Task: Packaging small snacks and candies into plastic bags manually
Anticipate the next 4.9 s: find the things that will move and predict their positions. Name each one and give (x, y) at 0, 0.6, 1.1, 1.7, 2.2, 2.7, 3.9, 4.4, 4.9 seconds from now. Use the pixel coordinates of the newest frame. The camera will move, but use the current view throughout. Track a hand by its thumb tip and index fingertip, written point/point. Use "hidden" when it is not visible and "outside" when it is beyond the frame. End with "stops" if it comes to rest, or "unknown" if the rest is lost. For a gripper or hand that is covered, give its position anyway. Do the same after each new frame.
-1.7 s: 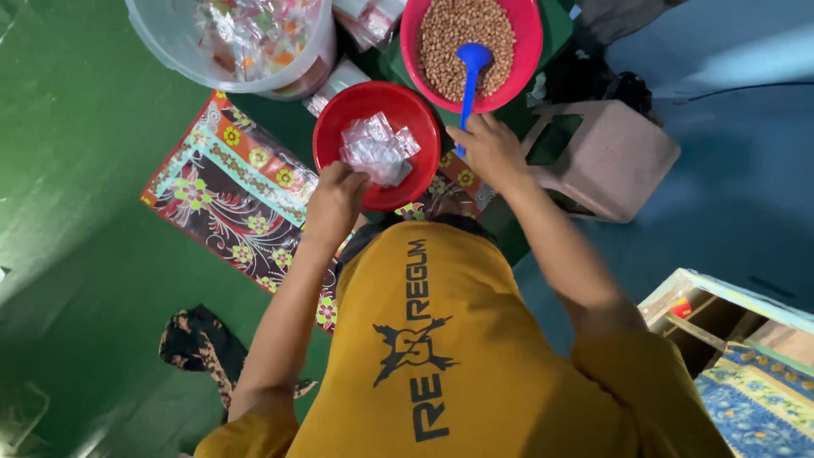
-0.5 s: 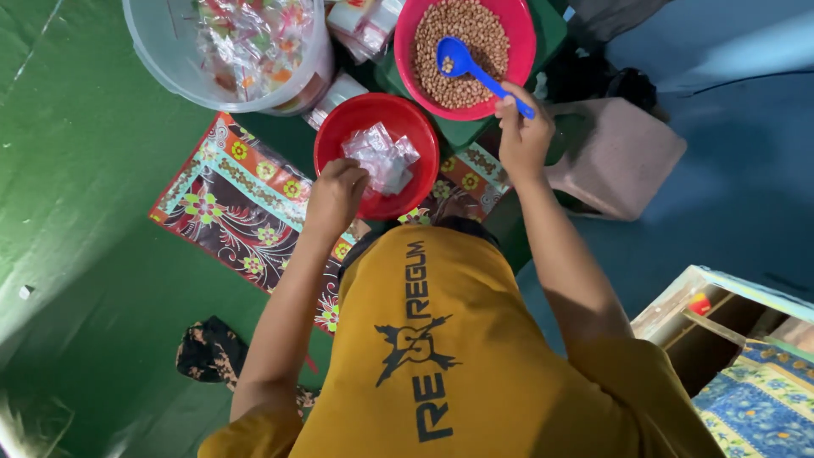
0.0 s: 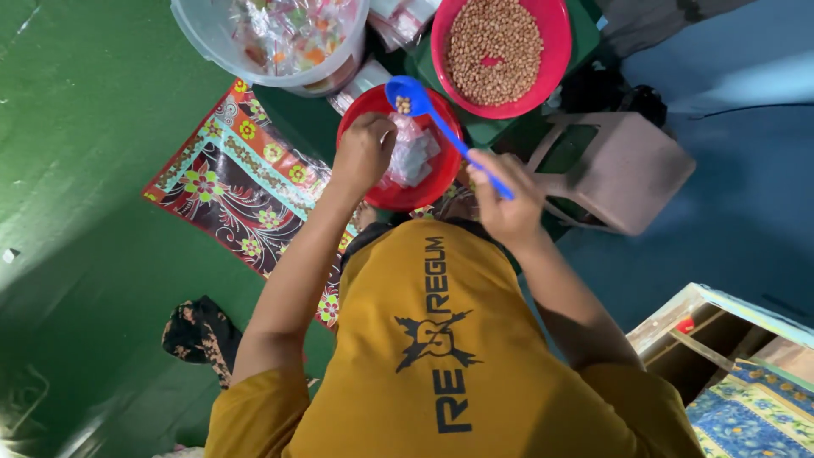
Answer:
blue plastic spoon: (440, 125) (462, 103) (494, 91) stops
small clear zip bag: (399, 130) (394, 127) (410, 174) (379, 191) (396, 185) outside hidden hidden hidden
small clear zip bag: hidden hidden hidden hidden hidden hidden (408, 163) (429, 158) (411, 170)
left hand: (396, 133)/(397, 132) (393, 132)/(393, 127) (404, 182)/(413, 169) (383, 196)/(381, 197) (386, 186)/(388, 191) outside (401, 180)/(400, 173) (436, 174)/(431, 179) (400, 164)/(399, 168)
right hand: (477, 168)/(471, 152) (487, 158)/(480, 140) (467, 165)/(467, 129) (385, 195)/(382, 193) (406, 193)/(409, 179) (515, 214)/(514, 209) (411, 187)/(410, 146) (440, 164)/(437, 145) (419, 171)/(422, 169)

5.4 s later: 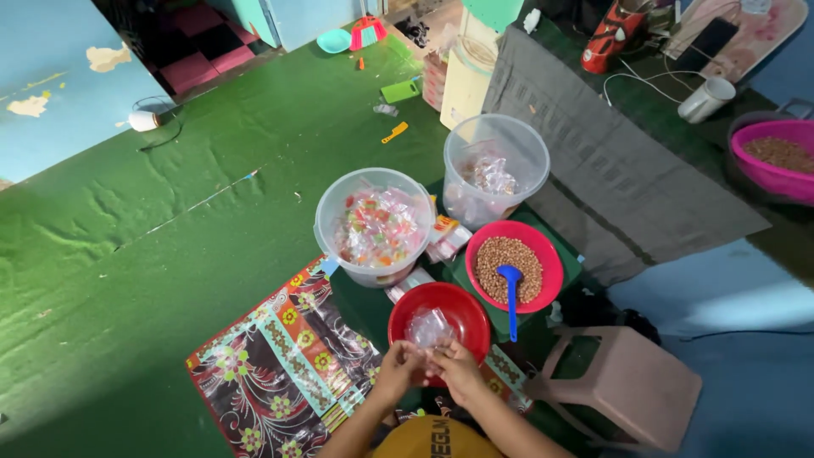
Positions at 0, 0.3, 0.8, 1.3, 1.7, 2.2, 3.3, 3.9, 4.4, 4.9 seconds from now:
blue plastic spoon: (511, 296) (511, 296) (511, 296) (511, 296) (511, 296) (515, 295) (530, 289) (501, 312) (491, 314) (525, 291)
small clear zip bag: (430, 343) (450, 340) (475, 350) (447, 347) (435, 348) (467, 348) (423, 347) (455, 323) (450, 324) (439, 349)
left hand: (423, 350)/(419, 354) (441, 349)/(438, 352) (471, 357)/(471, 356) (449, 351)/(447, 357) (431, 362)/(431, 360) (463, 365)/(469, 360) (421, 360)/(419, 359) (454, 326)/(452, 324) (446, 327)/(445, 323) (431, 358)/(438, 350)
right hand: (429, 351)/(435, 342) (450, 342)/(459, 340) (486, 359)/(488, 359) (448, 349)/(447, 355) (442, 359)/(452, 366) (509, 339)/(513, 327) (554, 304)/(551, 297) (539, 341)/(534, 328) (528, 343)/(523, 331) (514, 334)/(517, 332)

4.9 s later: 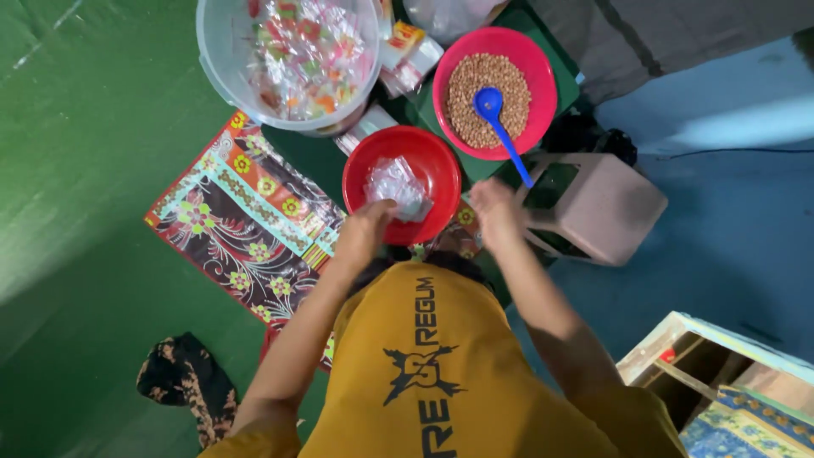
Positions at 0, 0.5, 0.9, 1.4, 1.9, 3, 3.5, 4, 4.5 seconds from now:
small clear zip bag: (397, 207) (436, 222) (443, 214) hidden hidden hidden hidden hidden hidden
small clear zip bag: hidden hidden hidden hidden hidden (411, 236) (433, 242) (414, 235) (433, 236)
left hand: (389, 218)/(396, 209) (439, 229)/(441, 227) (433, 233)/(418, 208) (383, 245)/(380, 234) (385, 195)/(383, 188) (416, 253)/(404, 225) (432, 234)/(431, 230) (407, 239)/(410, 230) (424, 249)/(428, 244)
right hand: (482, 184)/(486, 180) (441, 225)/(440, 222) (456, 196)/(453, 189) (478, 70)/(487, 57) (458, 237)/(456, 231) (422, 238)/(425, 222) (435, 233)/(446, 224) (424, 234)/(428, 233) (445, 232)/(449, 231)

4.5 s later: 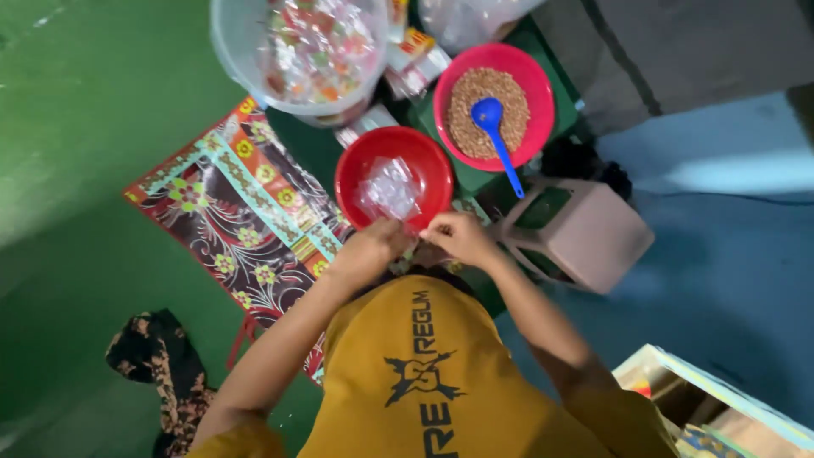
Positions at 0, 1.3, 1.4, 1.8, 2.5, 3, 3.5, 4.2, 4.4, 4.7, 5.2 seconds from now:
blue plastic spoon: (497, 141) (505, 135) (504, 139) (419, 182) (483, 160) (495, 144) stops
small clear zip bag: (413, 238) (383, 197) (382, 194) (385, 183) (385, 184) (358, 210) (365, 217) (385, 210) (392, 209) (409, 187) (401, 196)
left hand: (403, 249)/(407, 245) (380, 202)/(380, 201) (377, 197)/(379, 197) (375, 187)/(374, 190) (383, 196)/(381, 193) (359, 225)/(357, 227) (366, 235)/(369, 232) (375, 223)/(382, 213) (387, 215)/(386, 212) (407, 192)/(405, 174) (398, 196)/(399, 195)
right hand: (426, 235)/(431, 235) (539, 158)/(536, 147) (542, 166)/(538, 154) (449, 224)/(448, 208) (505, 198)/(504, 187) (418, 207)/(415, 201) (425, 197)/(420, 192) (394, 215)/(391, 202) (391, 223)/(402, 201) (423, 188)/(423, 176) (404, 199)/(404, 196)

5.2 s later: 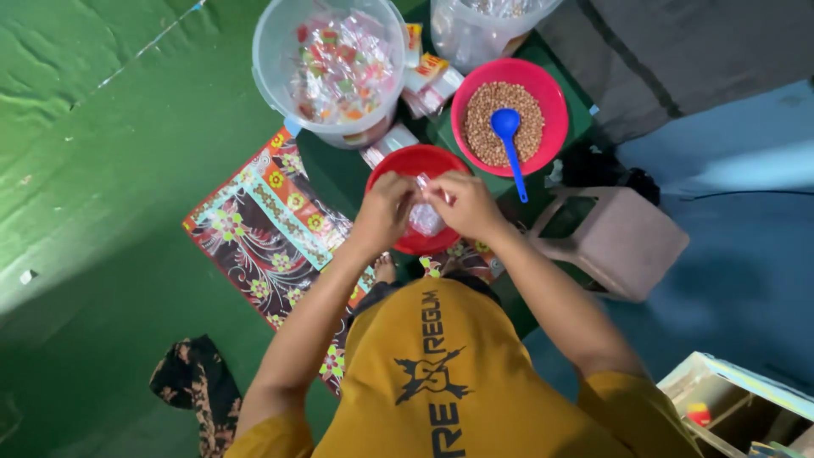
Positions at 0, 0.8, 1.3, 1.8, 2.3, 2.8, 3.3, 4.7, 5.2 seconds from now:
small clear zip bag: (424, 195) (514, 105) hidden hidden hidden hidden hidden hidden hidden
small clear zip bag: hidden hidden hidden (412, 198) (427, 198) (415, 234) (443, 244) (438, 230) (411, 219)
left hand: (420, 195)/(421, 194) (410, 234)/(408, 225) (410, 214)/(412, 207) (409, 204)/(408, 200) (426, 203)/(424, 200) (417, 240)/(413, 238) (448, 245)/(446, 244) (438, 246)/(435, 243) (410, 245)/(411, 238)
right hand: (426, 197)/(426, 194) (502, 103)/(508, 94) (476, 262)/(474, 258) (445, 241)/(443, 233) (440, 189)/(440, 188) (417, 234)/(423, 223) (451, 240)/(450, 238) (442, 239)/(439, 234) (420, 220)/(420, 222)

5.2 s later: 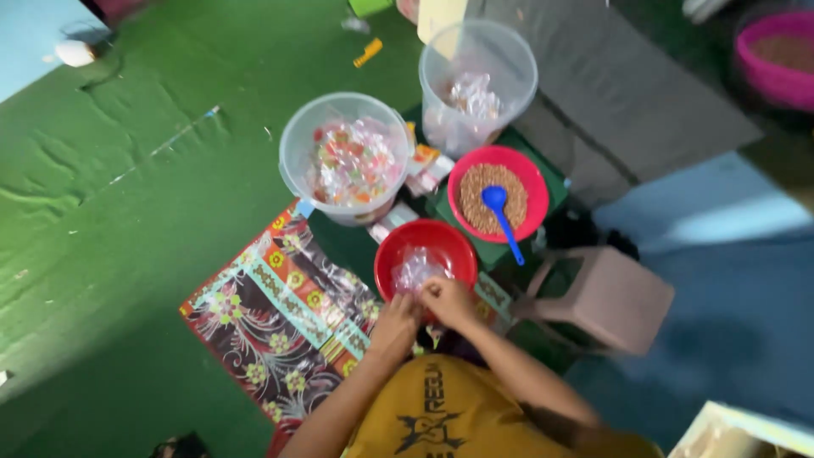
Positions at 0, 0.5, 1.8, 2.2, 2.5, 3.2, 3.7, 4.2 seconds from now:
blue plastic spoon: (502, 220) (505, 220) (499, 231) (453, 260) (444, 263) (511, 216) stops
small clear zip bag: (417, 290) (418, 287) (424, 265) (425, 259) (420, 263) (455, 305) (432, 325) (486, 177)
left hand: (418, 315)/(418, 308) (420, 298)/(421, 293) (424, 269)/(423, 268) (422, 261)/(419, 259) (420, 265)/(417, 260) (453, 318)/(454, 304) (433, 324)/(429, 326) (451, 334)/(444, 329)
right hand: (426, 290)/(426, 292) (519, 246)/(525, 248) (537, 250)/(532, 240) (474, 294)/(468, 284) (468, 302)/(462, 293) (462, 311)/(465, 290) (435, 323)/(437, 322) (493, 175)/(495, 173)

